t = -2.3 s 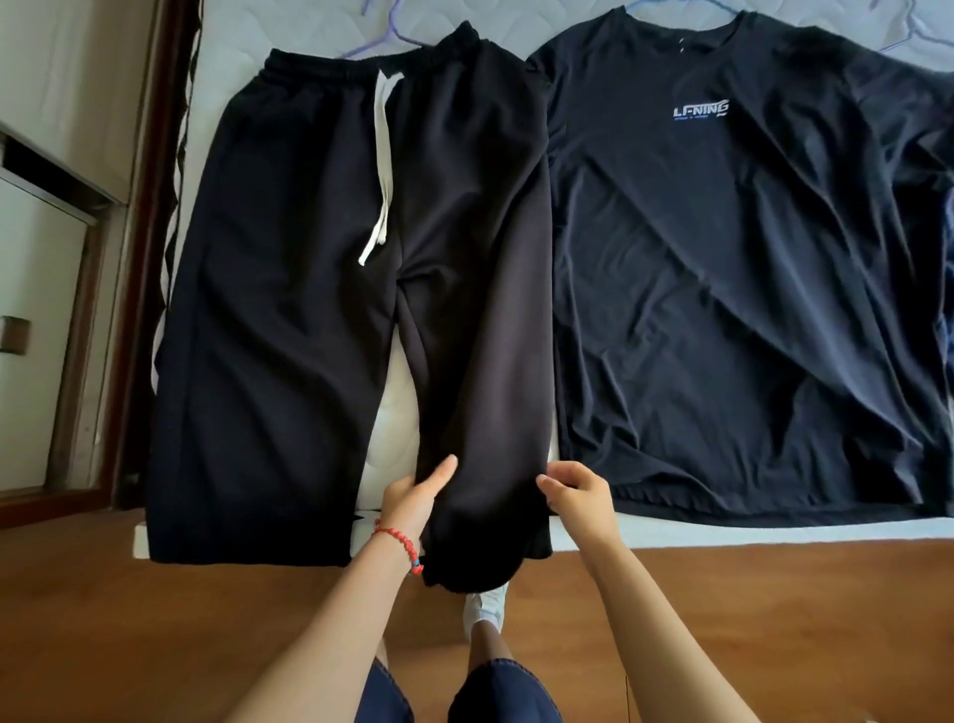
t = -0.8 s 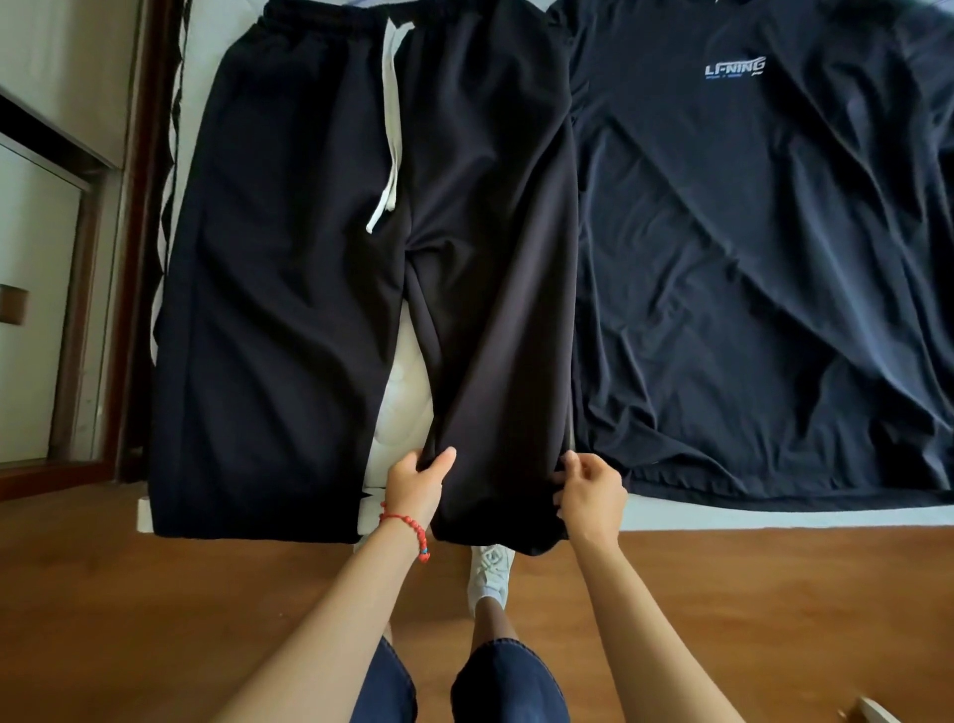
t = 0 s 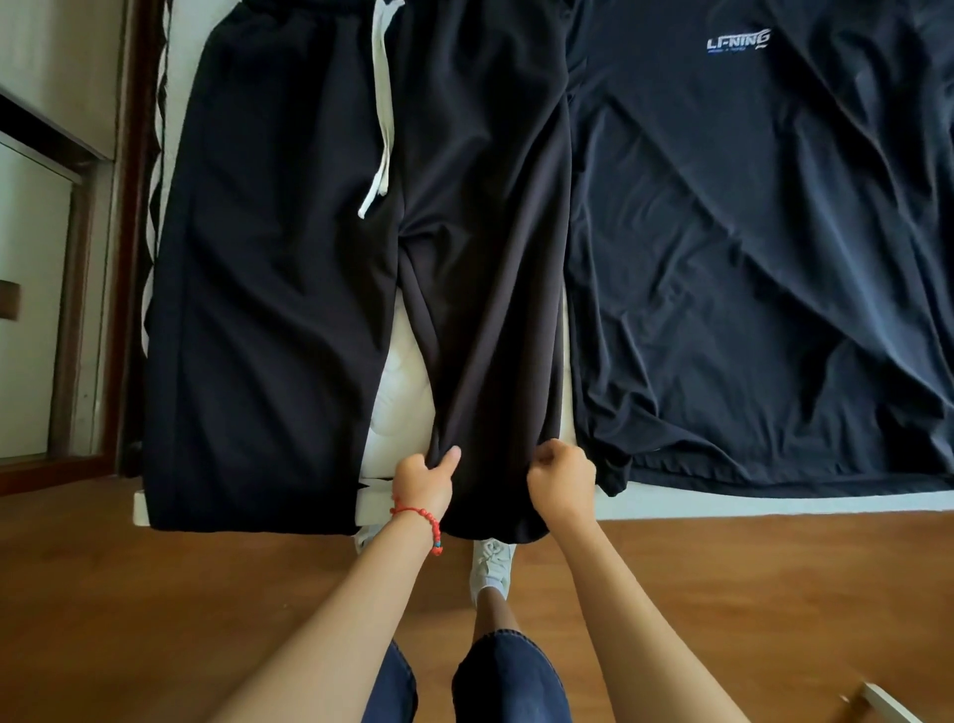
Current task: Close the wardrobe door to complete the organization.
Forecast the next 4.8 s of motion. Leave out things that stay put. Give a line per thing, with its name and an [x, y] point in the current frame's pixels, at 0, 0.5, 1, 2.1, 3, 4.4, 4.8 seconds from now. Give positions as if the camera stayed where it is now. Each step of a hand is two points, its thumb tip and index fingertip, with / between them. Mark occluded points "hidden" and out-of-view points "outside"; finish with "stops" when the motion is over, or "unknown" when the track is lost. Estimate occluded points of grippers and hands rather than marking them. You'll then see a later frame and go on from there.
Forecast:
black drawstring sweatpants on purple hanger: [380, 231] [379, 234] [377, 235] [382, 237] [384, 243] [421, 283] [421, 283]
left hand: [455, 442]/[449, 472] [441, 440]/[428, 463] [473, 471]/[460, 472] [466, 447]/[459, 469] [465, 478]/[453, 499] [264, 281]/[261, 253] [295, 252]/[275, 217]
right hand: [548, 464]/[530, 458] [545, 459]/[544, 468] [497, 462]/[491, 471] [552, 456]/[532, 468] [594, 469]/[580, 508] [460, 243]/[469, 215] [463, 57]/[474, 36]

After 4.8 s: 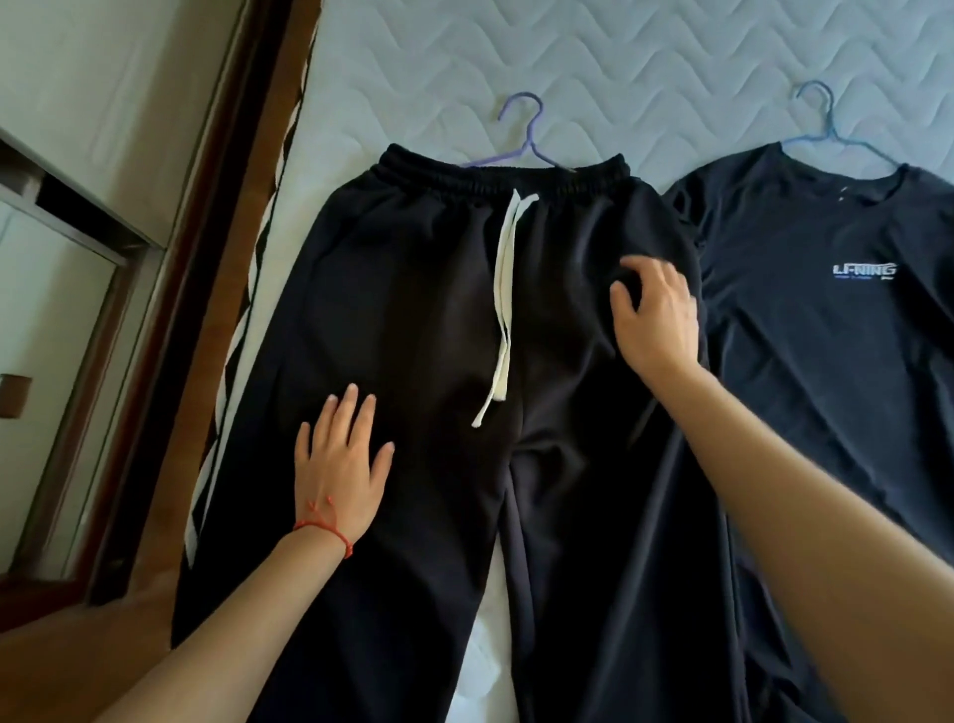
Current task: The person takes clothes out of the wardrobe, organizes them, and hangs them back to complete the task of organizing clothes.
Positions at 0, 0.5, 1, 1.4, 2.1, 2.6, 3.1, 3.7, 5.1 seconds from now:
black drawstring sweatpants on purple hanger: [499, 447] [493, 450] [492, 444] [492, 474] outside outside outside hidden outside
left hand: [388, 443]/[368, 397] [405, 416]/[374, 393] [404, 416]/[378, 384] [423, 373]/[408, 324] unknown
right hand: [617, 280]/[624, 255] [609, 190]/[623, 165] [600, 196]/[618, 197] [598, 296]/[611, 283] unknown

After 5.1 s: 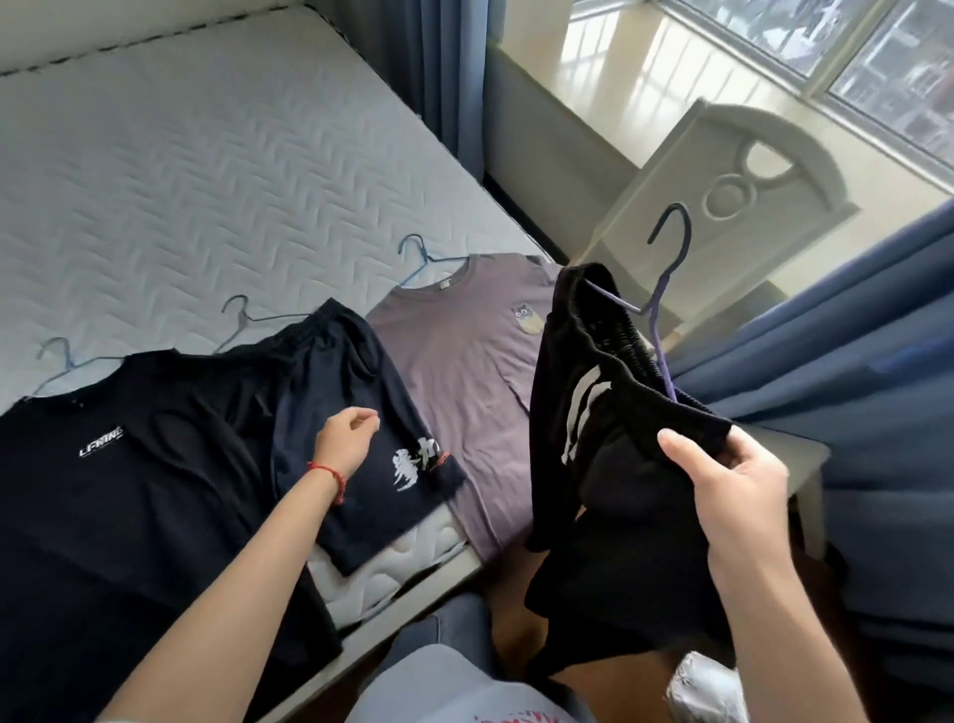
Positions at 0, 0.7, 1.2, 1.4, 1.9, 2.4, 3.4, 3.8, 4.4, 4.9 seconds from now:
black drawstring sweatpants on purple hanger: [619, 499] [450, 348] [436, 336] [436, 337] [444, 343] [480, 370] outside hidden hidden hidden
navy printed shorts on purple hanger: [350, 432] [350, 432] [352, 437] [349, 438] [350, 418] [356, 416] outside hidden hidden hidden
left hand: [377, 423]/[380, 418] [311, 323]/[315, 328] [297, 307]/[288, 320] [302, 300]/[289, 315] [287, 299]/[298, 293] [305, 310]/[312, 301] outside unknown
right hand: [656, 430]/[668, 415] [448, 324]/[449, 322] [440, 309]/[441, 308] [440, 314]/[441, 310] [450, 311]/[452, 306] [485, 322]/[489, 324] outside/[724, 701] unknown

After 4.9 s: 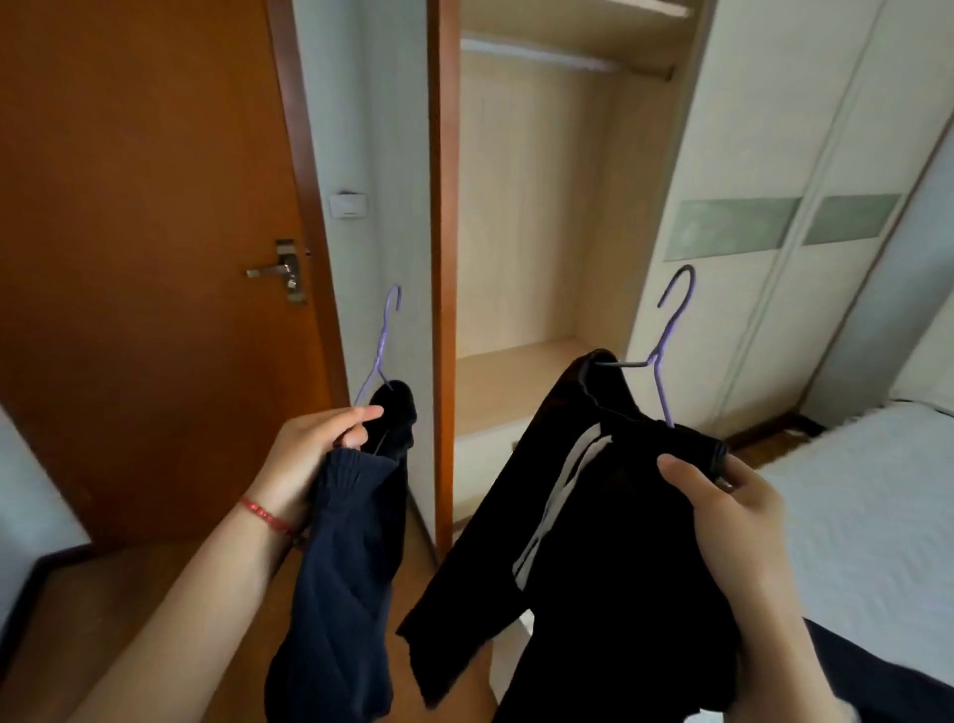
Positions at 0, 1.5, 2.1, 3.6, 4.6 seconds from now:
black drawstring sweatpants on purple hanger: [596, 566] [616, 334] [610, 281] [622, 181] [596, 186]
navy printed shorts on purple hanger: [343, 574] [514, 332] [532, 291] [560, 179] [547, 179]
left hand: [378, 404]/[354, 440] [531, 230]/[532, 240] [546, 202]/[551, 202] [583, 91]/[586, 94] [572, 102]/[573, 103]
right hand: [660, 452]/[661, 443] [620, 266]/[624, 267] [613, 216]/[617, 214] [633, 114]/[634, 114] [611, 113]/[619, 117]

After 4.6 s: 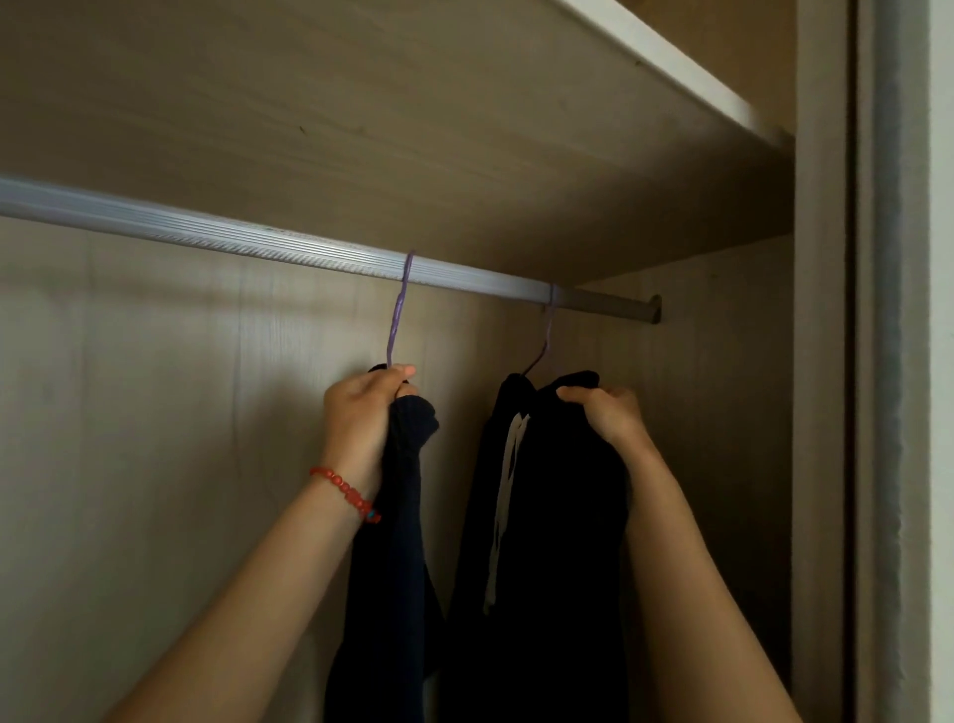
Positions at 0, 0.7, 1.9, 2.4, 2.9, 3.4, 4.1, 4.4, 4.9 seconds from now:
black drawstring sweatpants on purple hanger: [544, 559] [572, 562] [567, 571] [567, 571] hidden hidden hidden hidden hidden
navy printed shorts on purple hanger: [388, 566] [398, 566] outside outside hidden hidden hidden hidden hidden
left hand: [416, 369]/[418, 371] [430, 377]/[432, 402] outside unknown
right hand: [555, 390]/[579, 395] [586, 397]/[597, 403] outside outside unknown

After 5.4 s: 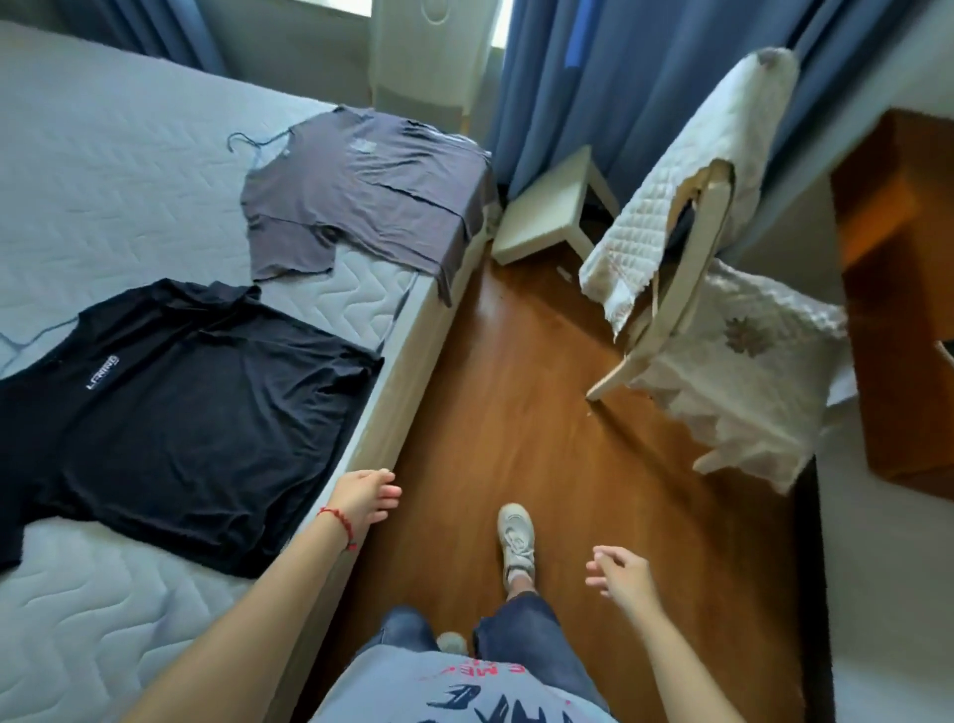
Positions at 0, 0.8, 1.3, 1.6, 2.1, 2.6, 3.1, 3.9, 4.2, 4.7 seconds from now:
black Li-Ning T-shirt on blue hanger: [186, 425] [186, 425] [186, 425] [186, 425] [186, 425] [186, 425] [180, 416] [176, 281] [207, 249] [227, 238]
left hand: [391, 472]/[398, 478] [320, 387]/[333, 396] [265, 319]/[272, 311] [262, 318]/[267, 311] [211, 370]/[190, 387] [220, 386]/[192, 402] [218, 387]/[192, 403] outside [12, 175]/[44, 185] [57, 131]/[85, 147]
right hand: [598, 560]/[590, 558] [460, 287]/[455, 289] [362, 232]/[360, 238] [305, 217]/[307, 227] [200, 271]/[203, 277] [111, 308]/[97, 299] [109, 305]/[109, 311] [111, 126]/[116, 142] [173, 90]/[179, 99] [204, 88]/[207, 98]

